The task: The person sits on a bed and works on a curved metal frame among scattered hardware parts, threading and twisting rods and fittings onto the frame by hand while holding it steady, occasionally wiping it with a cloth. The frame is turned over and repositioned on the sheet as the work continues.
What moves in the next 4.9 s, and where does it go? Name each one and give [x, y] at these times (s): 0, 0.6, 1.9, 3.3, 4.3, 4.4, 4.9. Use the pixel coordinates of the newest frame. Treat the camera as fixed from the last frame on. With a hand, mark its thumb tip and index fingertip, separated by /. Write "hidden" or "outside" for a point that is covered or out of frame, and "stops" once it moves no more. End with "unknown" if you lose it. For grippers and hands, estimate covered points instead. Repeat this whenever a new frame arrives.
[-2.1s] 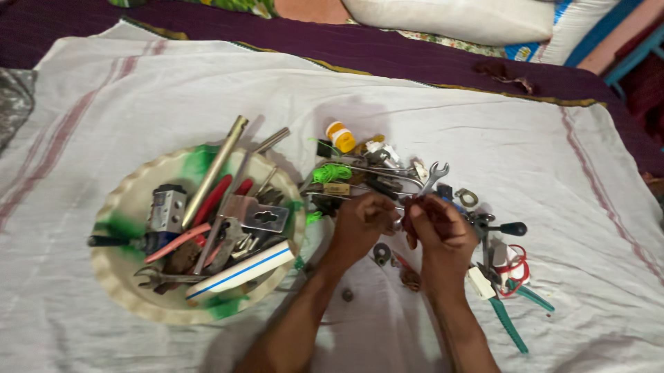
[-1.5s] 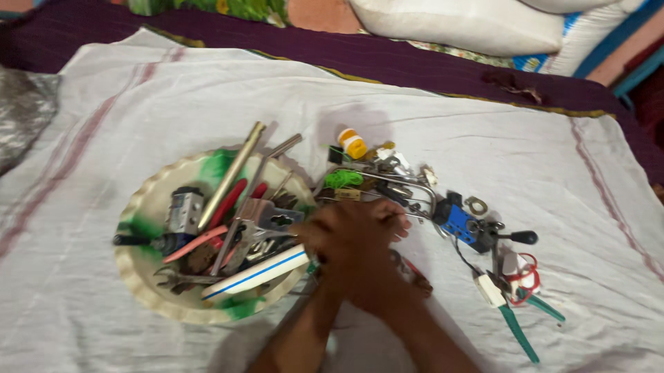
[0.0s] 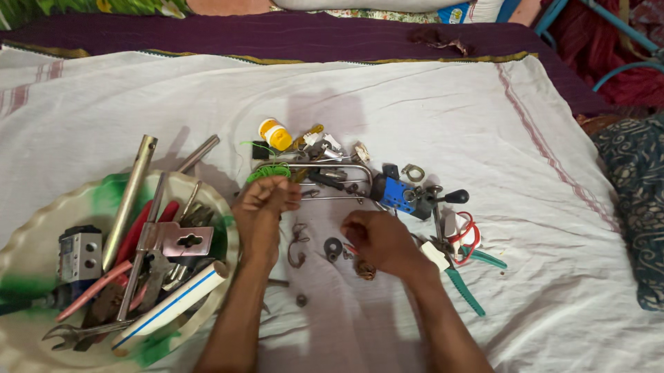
curved chrome metal frame: [316, 179] [316, 179] [316, 179] [308, 192] [333, 166] [333, 166] [300, 149]
maroon wiping cloth: [353, 232] hidden hidden hidden hidden hidden [377, 210]
bundle of green string: [270, 172] [270, 172] [270, 172] [270, 172] [308, 145] stops
left hand: [283, 184]/[285, 179] [244, 178]/[288, 177] [278, 181]/[291, 180] [302, 216]/[305, 207] [297, 200]/[292, 172] [311, 195]/[308, 177] [296, 183]/[306, 169]
right hand: [347, 231]/[345, 228] [276, 297]/[286, 283] [307, 254]/[306, 248] [373, 225]/[357, 209] [374, 207]/[369, 198] [374, 208]/[367, 198] [356, 225]/[347, 205]

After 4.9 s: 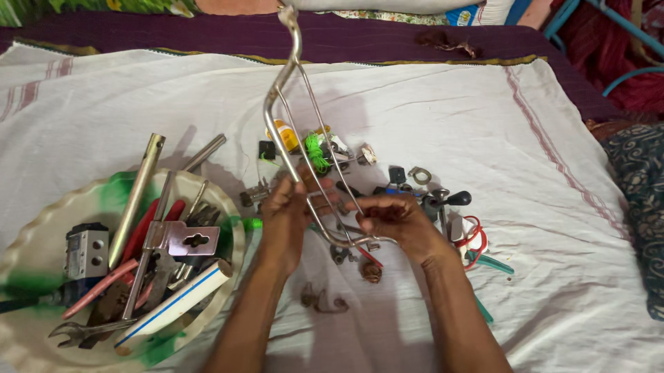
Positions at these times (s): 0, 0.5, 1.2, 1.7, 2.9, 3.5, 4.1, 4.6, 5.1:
curved chrome metal frame: [306, 150] [377, 151] [298, 119] [279, 119] [353, 194] [374, 176] [414, 179] [414, 170] [368, 178]
maroon wiping cloth: [382, 212] [367, 217] [336, 257] [354, 252] [387, 203] [404, 200] [429, 193] [430, 189] [394, 203]
small rusty metal latch piece: [324, 301] [324, 301] [324, 301] [344, 230] [358, 233] stops
left hand: [302, 184]/[311, 170] [312, 195]/[313, 172] [262, 184]/[252, 157] [252, 177]/[241, 150] [312, 197]/[317, 180] [293, 187]/[292, 166] [340, 213]/[347, 210] [341, 196]/[349, 206] [313, 193]/[312, 186]
right hand: [360, 227]/[352, 207] [342, 222]/[341, 220] [337, 275]/[323, 266] [356, 264]/[351, 259] [396, 178]/[383, 186] [421, 175]/[411, 182] [448, 166]/[430, 174] [436, 164]/[426, 172] [398, 181]/[391, 186]

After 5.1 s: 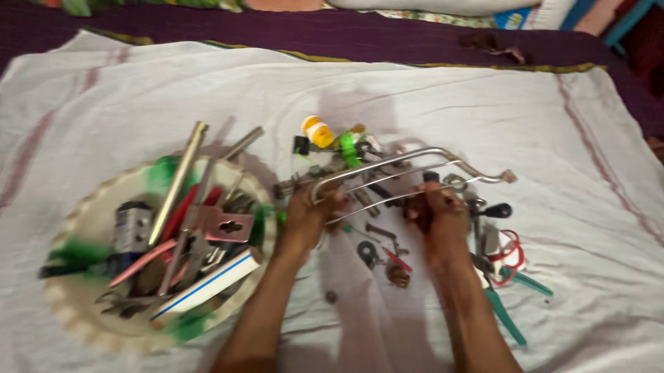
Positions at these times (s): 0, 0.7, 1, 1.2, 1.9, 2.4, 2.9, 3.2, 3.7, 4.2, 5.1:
curved chrome metal frame: [399, 181] [374, 186] [364, 183] [370, 179] [373, 207] [388, 208] [382, 206] [383, 206] [392, 209] stops
maroon wiping cloth: [423, 209] [433, 197] [445, 187] [495, 178] [435, 190] [368, 193] [420, 193] [435, 183] [372, 185] [379, 183] [370, 187]
left hand: [341, 192]/[341, 184] [339, 195]/[335, 180] [324, 180]/[326, 181] [311, 171]/[316, 179] [330, 189]/[333, 191] [317, 182]/[330, 197] [324, 181]/[335, 192] [329, 183]/[338, 192] [319, 179]/[348, 192] [325, 181]/[354, 206] [321, 183]/[352, 177]
right hand: [429, 187]/[421, 191] [420, 197]/[422, 190] [444, 189]/[447, 171] [485, 175]/[495, 162] [438, 197]/[439, 172] [362, 208]/[365, 183] [432, 188]/[434, 183] [445, 187]/[448, 185] [374, 208]/[377, 192] [383, 197]/[389, 174] [366, 193]/[368, 176]

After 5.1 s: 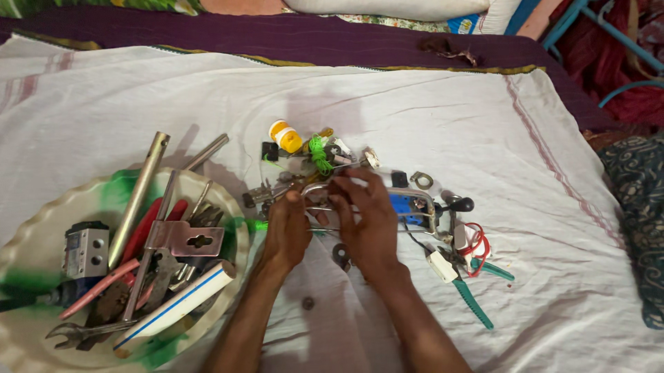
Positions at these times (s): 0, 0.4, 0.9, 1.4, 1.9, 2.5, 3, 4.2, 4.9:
maroon wiping cloth: [342, 190] [387, 198] [356, 195] [431, 198] [390, 197] [310, 197] [338, 208] [356, 214] [404, 219]
left hand: [293, 188]/[324, 180] [288, 186]/[316, 191] [290, 187]/[315, 196] [292, 188]/[317, 196] [291, 188]/[316, 193] [287, 193]/[319, 194] [288, 190]/[318, 200] [293, 185]/[318, 193] [306, 187]/[316, 193]
right hand: [339, 195]/[340, 179] [388, 192]/[383, 179] [353, 200]/[351, 180] [419, 203]/[417, 189] [381, 197]/[379, 183] [323, 217]/[308, 198] [335, 218]/[332, 209] [360, 218]/[349, 211] [401, 222]/[394, 203]

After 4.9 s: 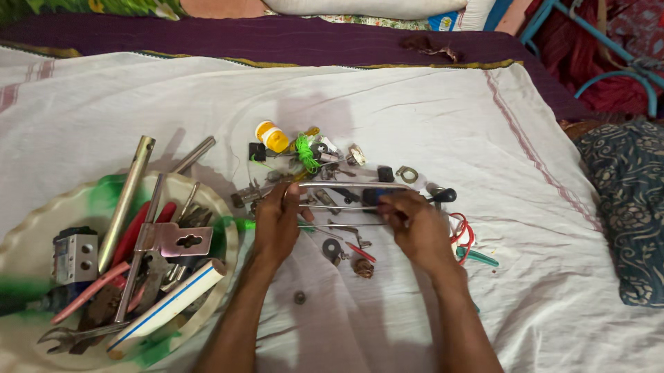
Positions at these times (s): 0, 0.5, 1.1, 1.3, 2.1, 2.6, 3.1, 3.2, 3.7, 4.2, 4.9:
curved chrome metal frame: [351, 204] [346, 205] [342, 205] [336, 198] [333, 195] [336, 194] [341, 196] [341, 197] [341, 198] [347, 196] [349, 197]
maroon wiping cloth: [392, 212] [393, 212] [392, 211] [389, 209] [413, 201] [413, 195] [412, 194] [393, 193] [383, 210] [334, 217] [329, 223]
left hand: [295, 185]/[305, 191] [286, 187]/[299, 192] [282, 186]/[298, 197] [271, 184]/[287, 202] [258, 180]/[276, 200] [264, 180]/[281, 196] [276, 181]/[292, 195] [276, 182]/[291, 197] [272, 181]/[290, 197] [275, 180]/[293, 196] [277, 181]/[298, 195]
right hand: [389, 216]/[382, 197] [396, 214]/[388, 197] [387, 213]/[384, 199] [390, 208]/[383, 195] [405, 202]/[411, 195] [408, 195]/[409, 186] [408, 190]/[410, 182] [396, 196]/[395, 187] [377, 216]/[378, 202] [342, 223]/[332, 209] [334, 233]/[326, 217]

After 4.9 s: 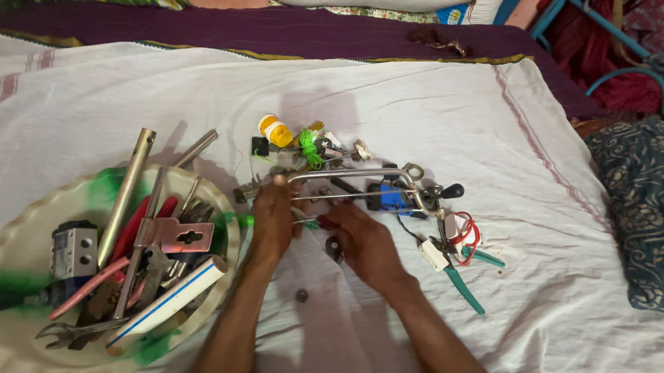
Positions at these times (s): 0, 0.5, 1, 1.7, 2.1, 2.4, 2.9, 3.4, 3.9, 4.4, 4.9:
curved chrome metal frame: [353, 194] [359, 194] [362, 199] [358, 199] [356, 178] [349, 183] stops
maroon wiping cloth: [332, 220] [311, 219] [315, 221] [322, 222] [329, 208] [325, 212] [359, 202] [368, 206] [349, 214] [388, 198] [371, 207]
left hand: [280, 176]/[301, 191] [281, 177]/[309, 194] [297, 185]/[312, 190] [285, 181]/[301, 195] [270, 181]/[294, 184] [277, 179]/[297, 188] stops
right hand: [337, 230]/[329, 214] [319, 239]/[302, 221] [318, 236]/[306, 216] [329, 241]/[318, 213] [331, 243]/[318, 205] [335, 237]/[321, 204] [361, 207]/[358, 193] [366, 206]/[363, 191] [346, 215]/[344, 198] [390, 201]/[384, 187] [368, 209]/[367, 193]

